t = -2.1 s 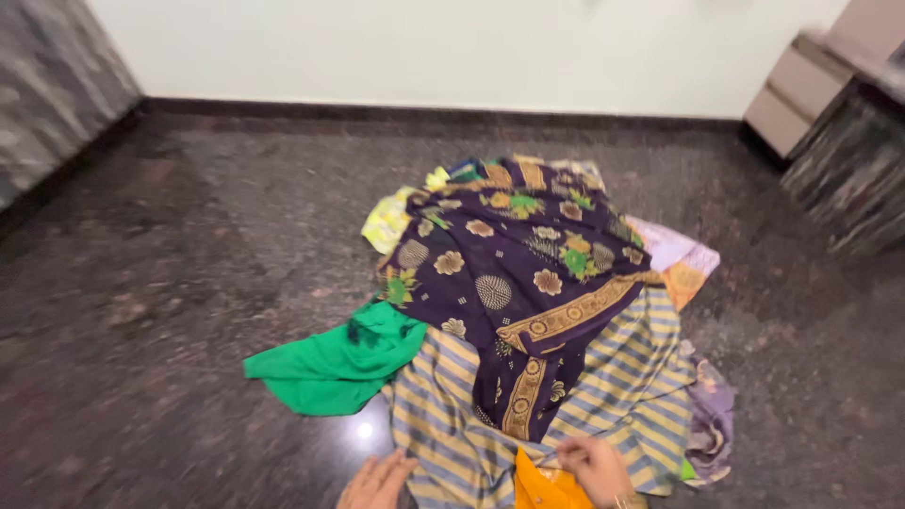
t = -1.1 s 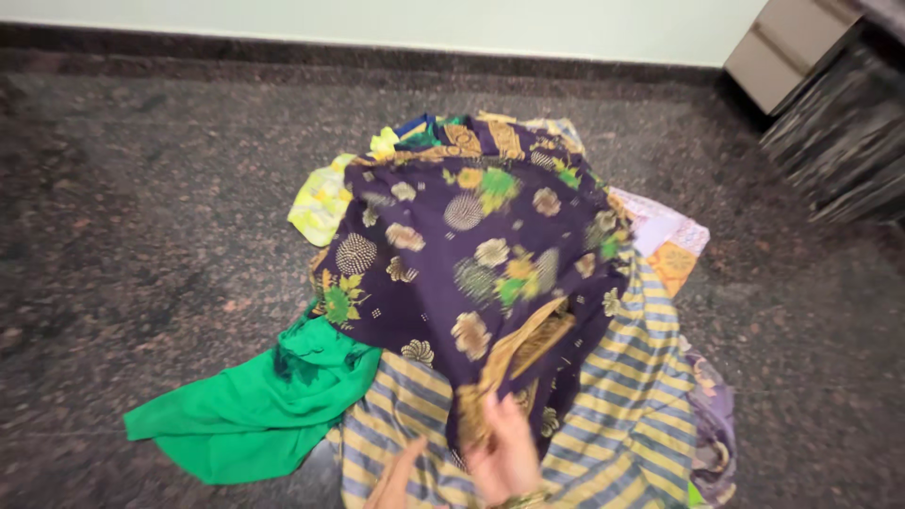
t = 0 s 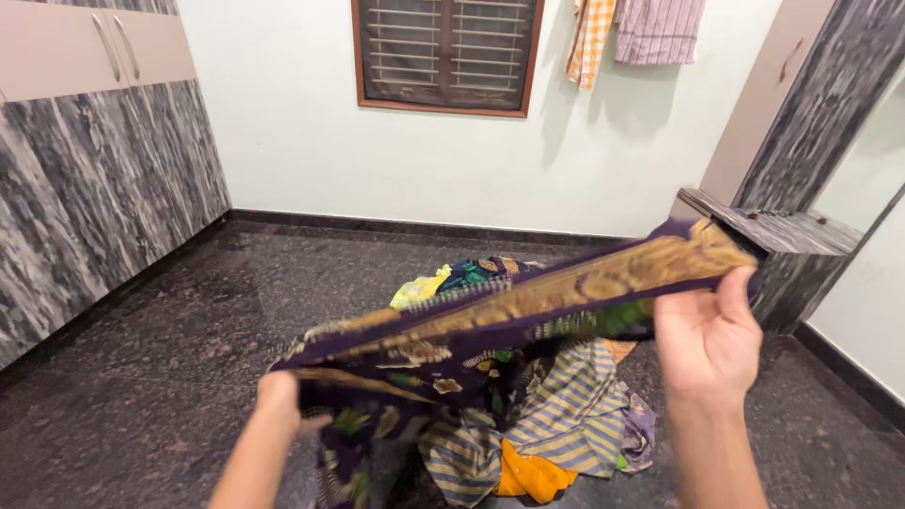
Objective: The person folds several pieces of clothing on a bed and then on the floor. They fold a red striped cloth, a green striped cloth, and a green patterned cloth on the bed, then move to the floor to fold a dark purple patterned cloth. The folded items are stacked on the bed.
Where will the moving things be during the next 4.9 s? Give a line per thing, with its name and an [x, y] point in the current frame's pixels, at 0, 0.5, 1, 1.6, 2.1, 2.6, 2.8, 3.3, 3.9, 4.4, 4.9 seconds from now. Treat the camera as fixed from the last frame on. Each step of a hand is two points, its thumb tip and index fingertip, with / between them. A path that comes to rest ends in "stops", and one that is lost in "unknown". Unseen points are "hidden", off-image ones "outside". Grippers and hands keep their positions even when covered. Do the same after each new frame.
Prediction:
dark purple floral saree with gold border: [467, 346] [409, 303] [474, 360] [502, 383] [498, 388] [456, 393] [440, 407] [464, 430] [506, 415] [466, 416] [417, 409]
left hand: [294, 352]/[299, 359] [224, 128]/[199, 94] [329, 273]/[335, 259] [414, 259]/[423, 264] [470, 298]/[473, 294] [344, 258]/[348, 254] [299, 275]/[302, 272] [281, 297]/[286, 296] [463, 371]/[474, 361] [428, 342]/[432, 347] [302, 274]/[311, 271]
right hand: [741, 268]/[714, 237] [769, 262]/[791, 244] [666, 220]/[669, 225] [552, 299]/[565, 278] [497, 313]/[501, 301] [539, 385]/[541, 381] [564, 398]/[560, 395] [551, 342]/[542, 331] [481, 350]/[470, 365] [477, 393]/[474, 394] [512, 445]/[490, 405]

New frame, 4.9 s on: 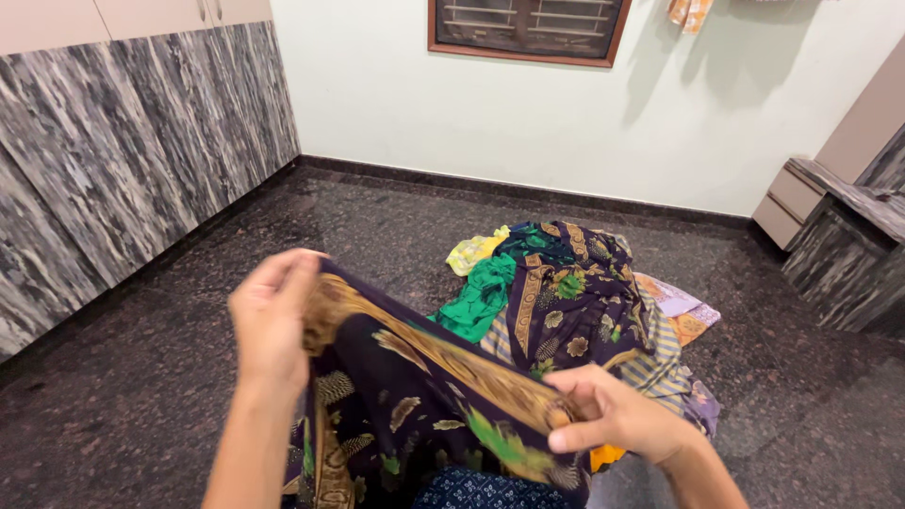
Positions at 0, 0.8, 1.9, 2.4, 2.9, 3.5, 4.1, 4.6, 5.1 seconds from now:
dark purple floral saree with gold border: [431, 396] [437, 409] [444, 415] [494, 413] [439, 388] [424, 412] [450, 412] [429, 399] [484, 426]
left hand: [310, 258]/[319, 253] [368, 308]/[370, 303] [302, 297]/[297, 303] [489, 347]/[484, 364] [301, 283]/[307, 294] [284, 305]/[291, 308] [447, 327]/[451, 337] [358, 302]/[364, 306] [469, 366]/[469, 342]
right hand: [559, 447]/[526, 400] [509, 398]/[500, 363] [540, 339]/[530, 349] [511, 350]/[502, 349] [576, 358]/[572, 351] [546, 310]/[536, 326] [491, 359]/[496, 345] [524, 350]/[526, 346] [478, 350]/[470, 358]

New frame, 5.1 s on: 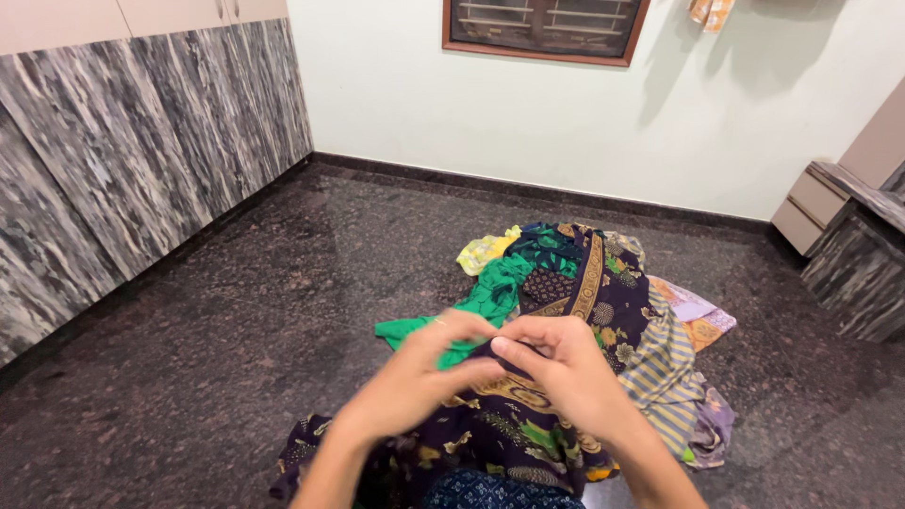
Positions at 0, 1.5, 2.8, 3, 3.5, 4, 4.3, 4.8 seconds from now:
dark purple floral saree with gold border: [502, 424] [475, 407] [484, 402] [467, 392] [487, 422] [507, 422] [486, 406] [490, 403]
left hand: [488, 363]/[487, 340] [371, 306]/[371, 305] [316, 284]/[324, 289] [293, 286]/[303, 292] [392, 313]/[395, 304] [517, 385]/[517, 384] [471, 338]/[473, 338] [344, 296]/[348, 292]
right hand: [496, 347]/[488, 356] [552, 346]/[542, 360] [640, 327]/[614, 290] [650, 334]/[632, 313] [533, 386]/[536, 408] [528, 392]/[527, 389] [552, 387]/[553, 372] [608, 371]/[594, 349]

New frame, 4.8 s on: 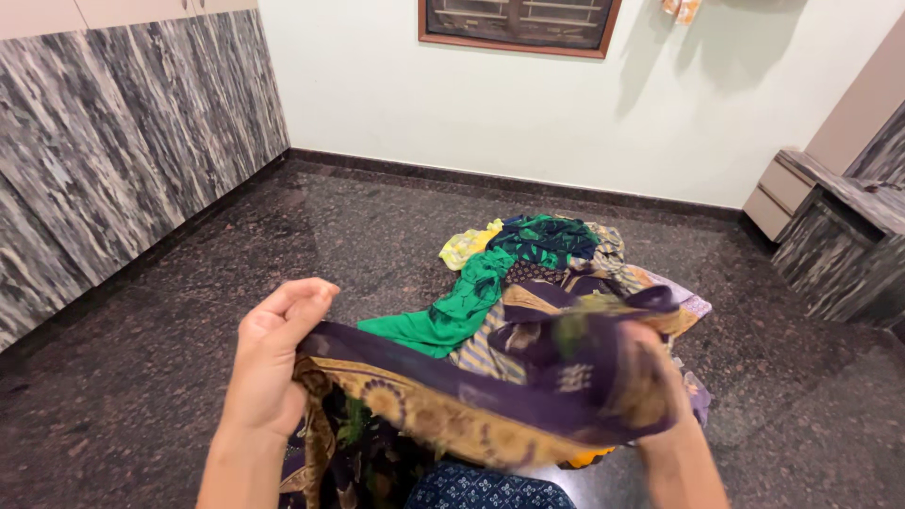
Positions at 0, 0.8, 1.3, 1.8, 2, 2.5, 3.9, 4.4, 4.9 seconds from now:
dark purple floral saree with gold border: [474, 396] [514, 431] [474, 414] [466, 400] [474, 411] [506, 423] [504, 427] [459, 399] [484, 419]
left hand: [321, 292]/[326, 288] [503, 389]/[508, 397] [406, 309]/[409, 312] [296, 284]/[303, 283] [338, 290]/[342, 292] [512, 366]/[507, 360] [537, 379]/[538, 374] [469, 323]/[476, 319] [500, 365]/[505, 364]
right hand: [592, 359]/[578, 338] [515, 402]/[512, 385] [634, 500]/[592, 471] [609, 371]/[610, 369] [587, 364]/[577, 363] [533, 372]/[527, 371] [531, 408]/[537, 389] [536, 449]/[532, 441] [521, 416]/[523, 394]

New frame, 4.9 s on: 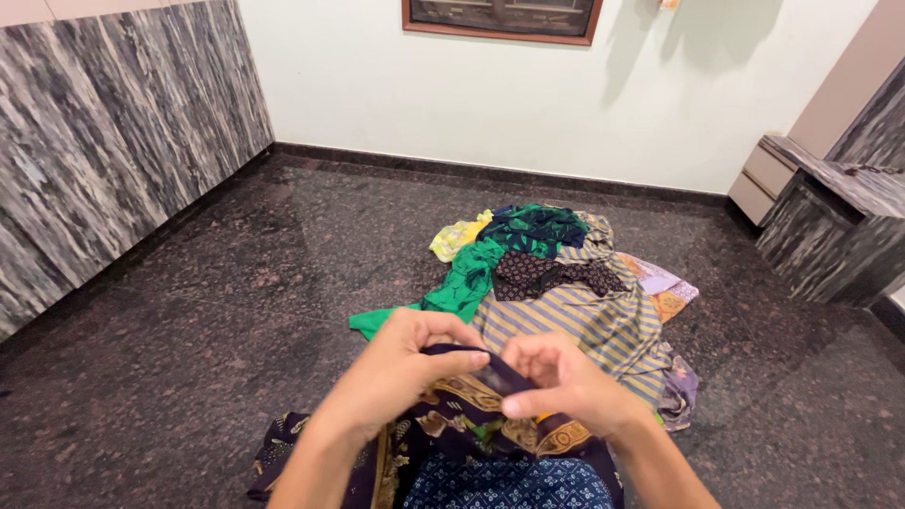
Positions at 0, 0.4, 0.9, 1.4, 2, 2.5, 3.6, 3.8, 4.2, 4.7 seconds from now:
dark purple floral saree with gold border: [467, 417] [439, 416] [431, 401] [475, 371] [500, 422] [446, 397] [461, 403] [471, 399] [491, 430] [488, 397]
left hand: [481, 362]/[486, 361] [469, 354]/[473, 354] [445, 320]/[451, 319] [321, 294]/[328, 287] [495, 377]/[498, 382] [342, 289]/[353, 291] [397, 315]/[401, 314] [396, 335]/[387, 321] [494, 375]/[498, 377] [377, 321]/[387, 326]
right hand: [504, 412]/[506, 390] [502, 384]/[488, 350] [496, 425]/[487, 421] [684, 272]/[681, 267] [509, 371]/[505, 368] [565, 389]/[563, 370] [585, 381]/[589, 371] [590, 356]/[586, 368] [535, 415]/[538, 400] [637, 372]/[641, 355]

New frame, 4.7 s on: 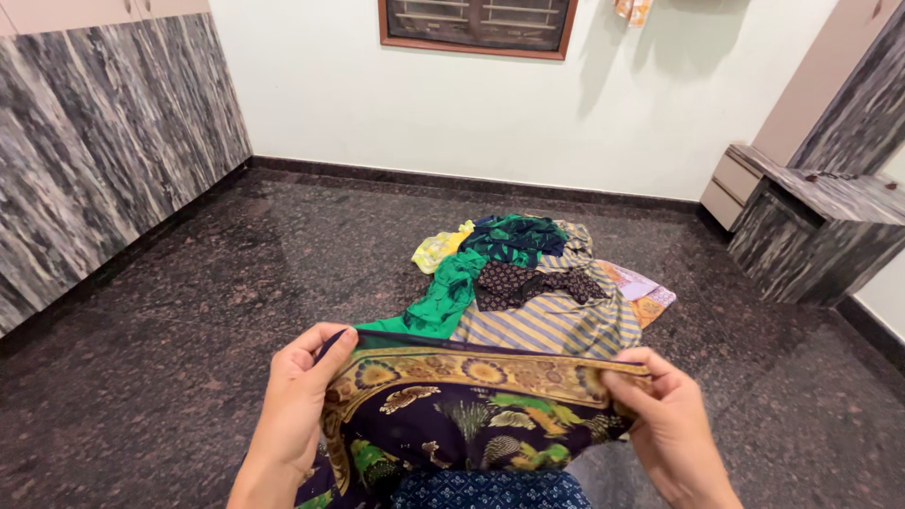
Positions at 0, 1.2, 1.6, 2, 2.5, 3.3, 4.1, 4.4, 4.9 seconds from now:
dark purple floral saree with gold border: [467, 410] [499, 448] [521, 424] [529, 426] [500, 415] [492, 428] [505, 427] [494, 410] [497, 425]
left hand: [352, 337]/[362, 342] [514, 423]/[510, 426] [496, 421]/[489, 401] [478, 452]/[466, 441] [384, 386]/[385, 392] [473, 418]/[462, 404] [372, 365]/[369, 367] [406, 349]/[400, 349] [470, 390]/[463, 373]
right hand: [613, 378]/[616, 361] [540, 405]/[533, 399] [586, 343]/[572, 325] [600, 335]/[587, 316] [720, 309]/[706, 312] [560, 353]/[549, 362] [703, 335]/[682, 341] [656, 315]/[648, 314] [516, 362]/[502, 368]

